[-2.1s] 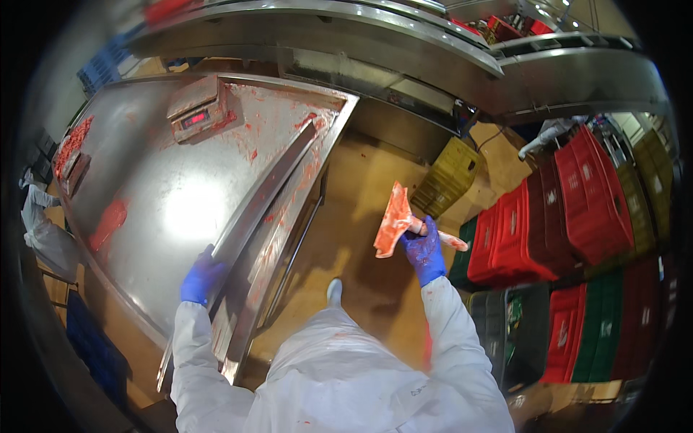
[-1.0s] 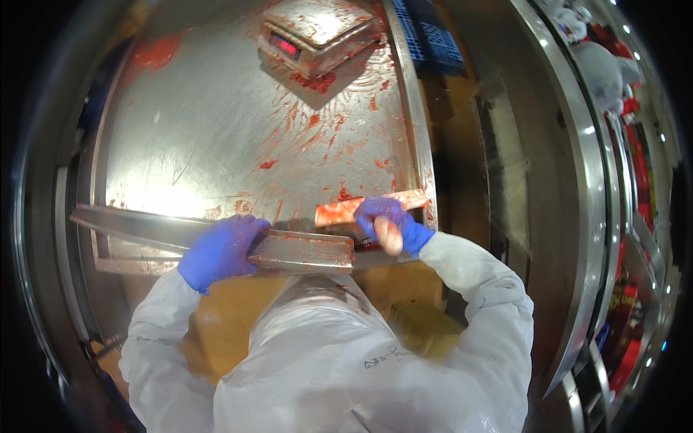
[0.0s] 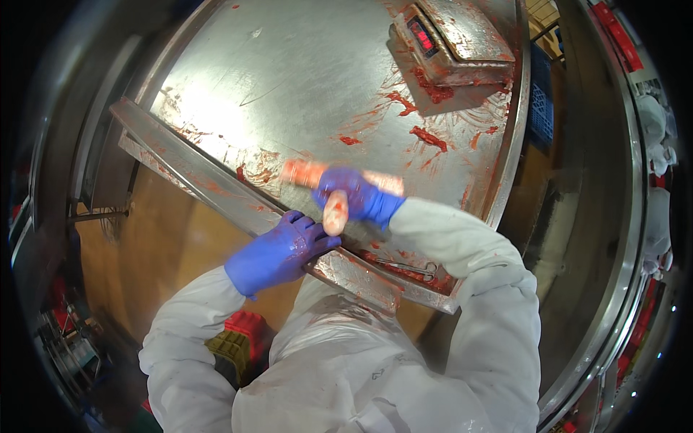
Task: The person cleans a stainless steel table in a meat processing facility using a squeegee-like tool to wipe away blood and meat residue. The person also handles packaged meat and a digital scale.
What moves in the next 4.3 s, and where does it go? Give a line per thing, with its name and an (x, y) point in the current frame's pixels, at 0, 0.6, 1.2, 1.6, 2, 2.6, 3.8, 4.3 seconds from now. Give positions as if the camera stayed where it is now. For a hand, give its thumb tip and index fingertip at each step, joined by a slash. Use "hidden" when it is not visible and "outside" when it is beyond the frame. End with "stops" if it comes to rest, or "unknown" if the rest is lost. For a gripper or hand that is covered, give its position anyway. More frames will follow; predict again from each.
white and orange squeegee: (341, 186) (412, 231) (397, 222) (409, 94) (433, 116) (460, 173) (478, 202) (462, 139)
long steel channel bar: (249, 210) (254, 222) (254, 211) (277, 192) (298, 187) (273, 194) stops
steel digital scale: (457, 45) (457, 45) (457, 45) (457, 45) (457, 45) (454, 41) (307, 49) (248, 79)
left hand: (309, 260)/(335, 244) (297, 271)/(331, 248) (301, 263)/(337, 236) (355, 241)/(381, 214) (336, 221)/(349, 188) (425, 43)/(431, 42) (247, 46)/(245, 54) (179, 83)/(183, 87)
right hand: (315, 198)/(304, 184) (398, 229)/(402, 238) (380, 245)/(389, 239) (391, 97)/(396, 98) (420, 130)/(424, 117) (455, 185)/(457, 176) (474, 196)/(487, 192) (460, 125)/(481, 129)

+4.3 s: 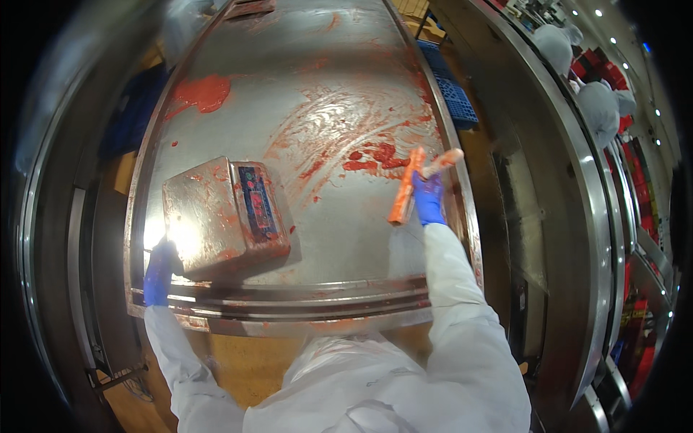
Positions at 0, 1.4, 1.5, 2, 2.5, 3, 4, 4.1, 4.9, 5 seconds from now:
white and orange squeegee: (416, 181) (313, 102) (382, 98) (296, 102) (407, 144) (527, 220) (484, 128) (482, 122) (371, 32) (360, 27)
left hand: (167, 244)/(171, 245) (197, 229)/(189, 190) (200, 227)/(194, 189) (203, 225)/(197, 188) (215, 214)/(213, 182) (378, 289)/(384, 263) (465, 243)/(440, 219) (466, 244)/(440, 219) (405, 173)/(389, 173) (404, 175)/(390, 174)
right hand: (410, 172)/(425, 164) (325, 80)/(320, 82) (387, 86)/(387, 86) (293, 89)/(298, 84) (411, 132)/(418, 129) (542, 215)/(538, 212) (491, 120)/(490, 120) (489, 116)/(488, 116) (374, 38)/(371, 31) (364, 32)/(362, 27)

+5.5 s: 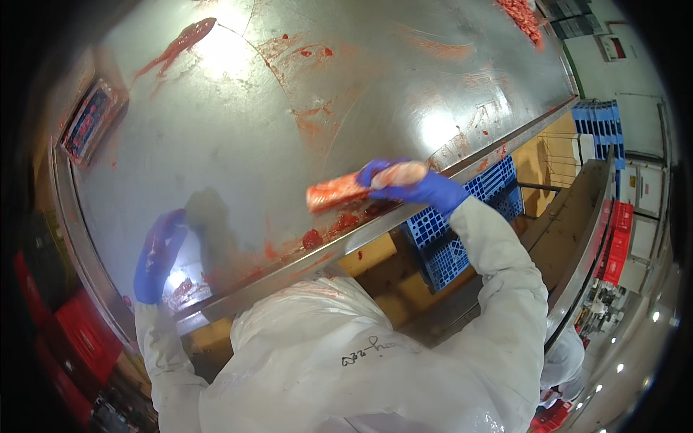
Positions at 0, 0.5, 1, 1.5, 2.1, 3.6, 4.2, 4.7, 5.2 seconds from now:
white and orange squeegee: (363, 185) (339, 200) (450, 79) (339, 37) (207, 278) outside (162, 166) (161, 193) (133, 183)
left hand: (180, 232)/(177, 216) (179, 265)/(169, 244) (177, 267)/(176, 256) (163, 304)/(153, 289) (143, 347)/(134, 336) (167, 329)/(155, 319) (152, 342)/(140, 334) (127, 334)/(119, 325) (105, 353)/(100, 345)
right hand: (375, 194)/(370, 187) (331, 181)/(322, 184) (463, 71)/(463, 74) (337, 26)/(352, 16) (209, 283)/(206, 269) outside (167, 171)/(161, 164) (170, 205)/(172, 200) (128, 186)/(132, 171)

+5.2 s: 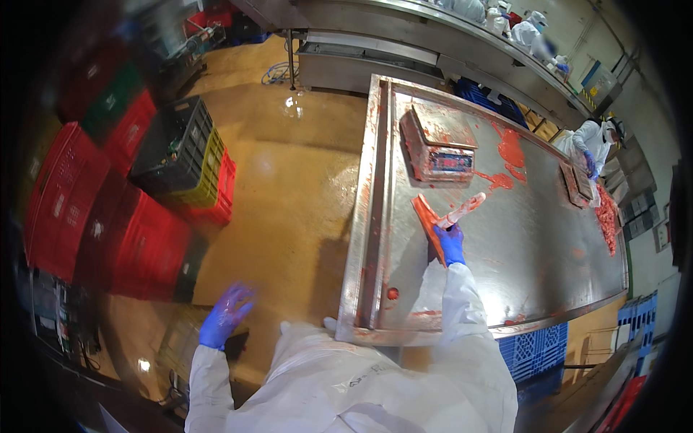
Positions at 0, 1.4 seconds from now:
white and orange squeegee: (439, 226) (377, 89)
left hand: (250, 308)/(250, 295) (360, 95)/(363, 99)
right hand: (435, 225)/(442, 219) (463, 154)/(468, 163)

